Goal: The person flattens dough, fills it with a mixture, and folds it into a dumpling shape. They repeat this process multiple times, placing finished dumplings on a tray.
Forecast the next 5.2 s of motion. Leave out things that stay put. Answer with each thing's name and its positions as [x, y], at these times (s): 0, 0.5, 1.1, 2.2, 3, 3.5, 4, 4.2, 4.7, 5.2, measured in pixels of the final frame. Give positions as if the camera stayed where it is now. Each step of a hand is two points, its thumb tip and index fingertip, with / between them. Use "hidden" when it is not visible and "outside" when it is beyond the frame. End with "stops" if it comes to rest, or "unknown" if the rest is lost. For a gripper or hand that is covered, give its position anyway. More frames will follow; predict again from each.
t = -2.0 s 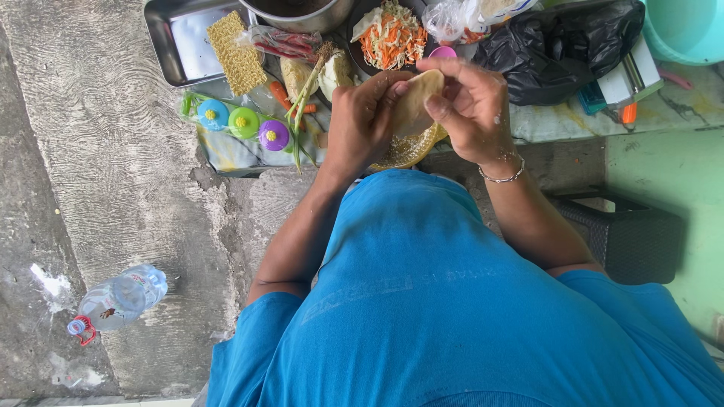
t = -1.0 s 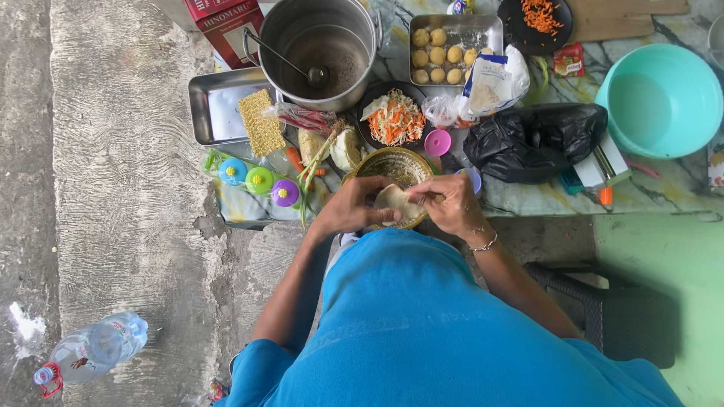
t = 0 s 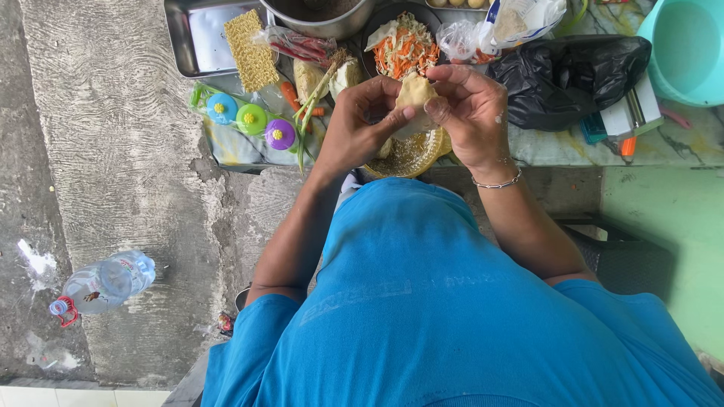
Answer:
flattened piece of pale dough: [414, 97] [416, 113] [412, 120] [406, 118] [405, 115] [389, 136] [383, 140] [382, 145] [381, 136] [376, 146]
left hand: [414, 110]/[408, 98] [407, 105]/[411, 95] [411, 115]/[414, 93] [401, 108]/[396, 107] [403, 116]/[393, 121] [387, 124]/[383, 124] [391, 151]/[382, 133] [386, 141]/[379, 144] [380, 159]/[354, 124] [380, 159]/[372, 140]
right hand: [426, 104]/[431, 75] [434, 102]/[431, 91] [425, 105]/[423, 97] [413, 114]/[409, 98] [408, 121]/[406, 106] [396, 128]/[394, 116] [385, 116]/[389, 118] [385, 132]/[377, 117] [388, 132]/[384, 123] [383, 137]/[378, 129]

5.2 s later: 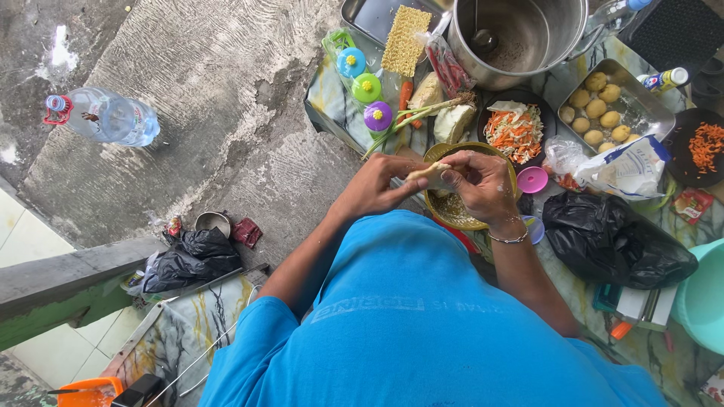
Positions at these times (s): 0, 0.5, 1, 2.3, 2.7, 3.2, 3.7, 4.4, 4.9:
flattened piece of pale dough: [430, 175] [429, 188] [437, 166] [469, 144] [465, 143] [467, 144] [473, 145] [477, 147] [480, 150]
left hand: [428, 187]/[430, 168] [425, 185]/[413, 193] [423, 161]/[415, 179] [467, 140]/[450, 133] [455, 126]/[458, 118] [467, 129]/[461, 126] [466, 120]/[460, 127] [469, 150]/[473, 125] [467, 151]/[479, 127]
right hand: [439, 173]/[439, 165] [432, 177]/[432, 152] [455, 149]/[442, 157] [471, 135]/[465, 138] [489, 131]/[479, 147] [473, 141]/[470, 148] [495, 136]/[481, 138] [497, 156]/[500, 132] [483, 171]/[505, 139]

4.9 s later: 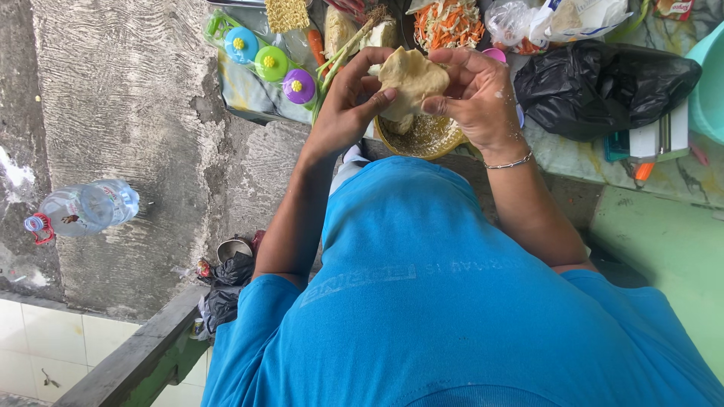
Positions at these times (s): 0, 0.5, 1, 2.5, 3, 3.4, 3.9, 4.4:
flattened piece of pale dough: [411, 84] [403, 88] [419, 92] [417, 112] [424, 102] [424, 109] [444, 113] [448, 115]
left hand: [397, 92]/[397, 60] [391, 94]/[390, 59] [402, 132]/[374, 50] [415, 109]/[411, 101] [413, 115]/[402, 53] [431, 99]/[411, 107] [438, 129]/[432, 62] [450, 93]/[435, 100]
right hand: [425, 104]/[432, 57] [441, 77]/[420, 55] [424, 79]/[425, 83] [431, 100]/[427, 93] [440, 88]/[442, 101] [439, 106]/[430, 85] [453, 98]/[451, 108] [468, 105]/[460, 97]

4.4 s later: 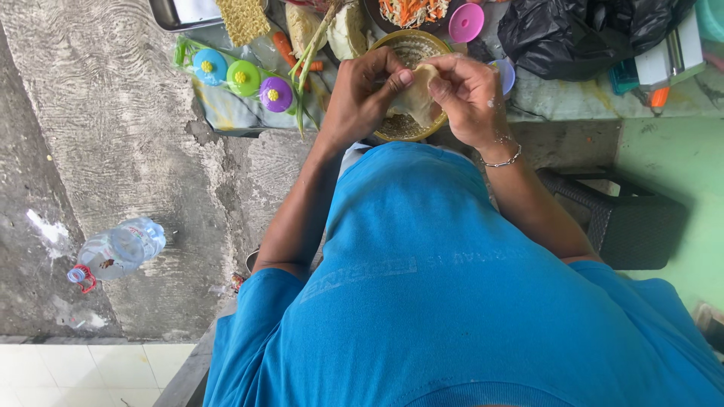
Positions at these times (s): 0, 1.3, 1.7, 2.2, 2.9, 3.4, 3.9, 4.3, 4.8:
flattened piece of pale dough: [417, 95] [434, 98] [440, 97] [427, 90] [430, 95] [416, 104] [427, 116] [431, 122] [434, 117]
left hand: [413, 72]/[401, 82] [438, 88]/[430, 84] [442, 96]/[433, 88] [431, 91]/[421, 90] [406, 100]/[430, 50] [420, 86]/[435, 36] [435, 96]/[443, 18] [424, 109]/[438, 36] [424, 116]/[442, 44]
right hand: [435, 79]/[426, 73] [442, 92]/[444, 83] [444, 81]/[448, 83] [427, 100]/[436, 65] [446, 73]/[443, 70] [430, 92]/[421, 74] [430, 89]/[429, 59] [430, 89]/[429, 69] [431, 88]/[424, 88]

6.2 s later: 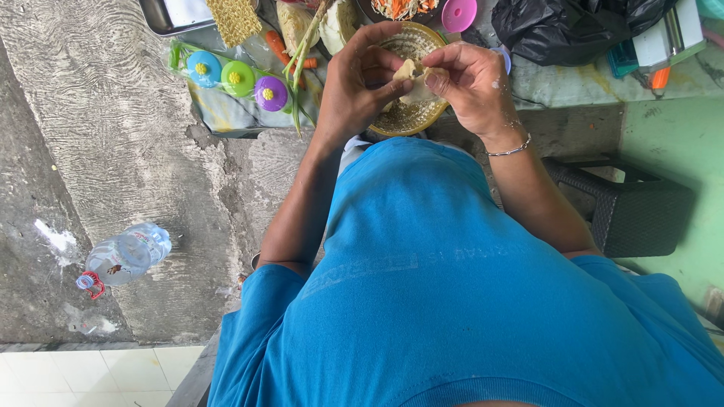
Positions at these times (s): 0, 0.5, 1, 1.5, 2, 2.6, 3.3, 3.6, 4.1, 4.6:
left hand: [411, 85]/[400, 24] [414, 83]/[411, 71] [417, 89]/[410, 82] [417, 90]/[411, 68] [413, 89]/[406, 85] [417, 98]/[411, 83] [411, 90]/[406, 86] [412, 95]/[410, 84] [403, 83]/[405, 74] [404, 80]/[402, 91]
right hand: [424, 78]/[425, 63] [430, 68]/[424, 63] [422, 80]/[426, 64] [421, 79]/[420, 57] [423, 75]/[420, 63] [419, 77]/[422, 77] [410, 86]/[414, 85] [420, 77]/[419, 83] [411, 90]/[413, 77] [435, 82]/[420, 84]

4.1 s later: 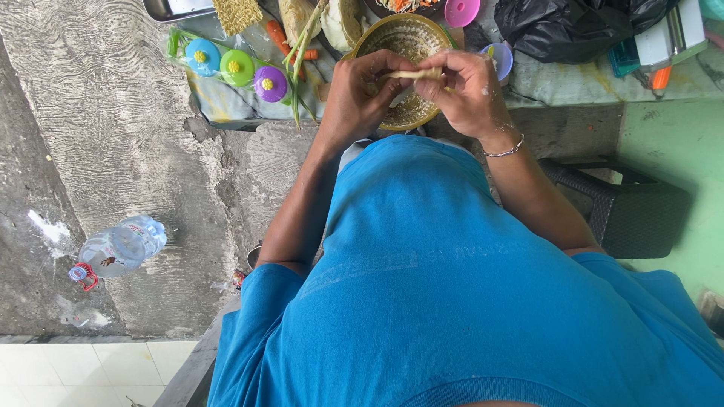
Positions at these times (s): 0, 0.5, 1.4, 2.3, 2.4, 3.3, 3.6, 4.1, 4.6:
flattened piece of pale dough: [412, 79] [413, 92] [415, 98] [418, 97] [418, 99] [417, 89] stops
left hand: [408, 79]/[411, 70] [409, 76]/[407, 88] [418, 84]/[418, 84] [413, 93]/[412, 47] [413, 93]/[413, 50] [410, 88]/[415, 46] [416, 88]/[411, 45] [403, 79]/[407, 54] [413, 83]/[407, 49]
right hand: [416, 87]/[418, 73] [441, 79]/[425, 81] [424, 88]/[426, 87] [419, 97]/[428, 79] [419, 104]/[419, 79] [423, 94]/[428, 83] stops

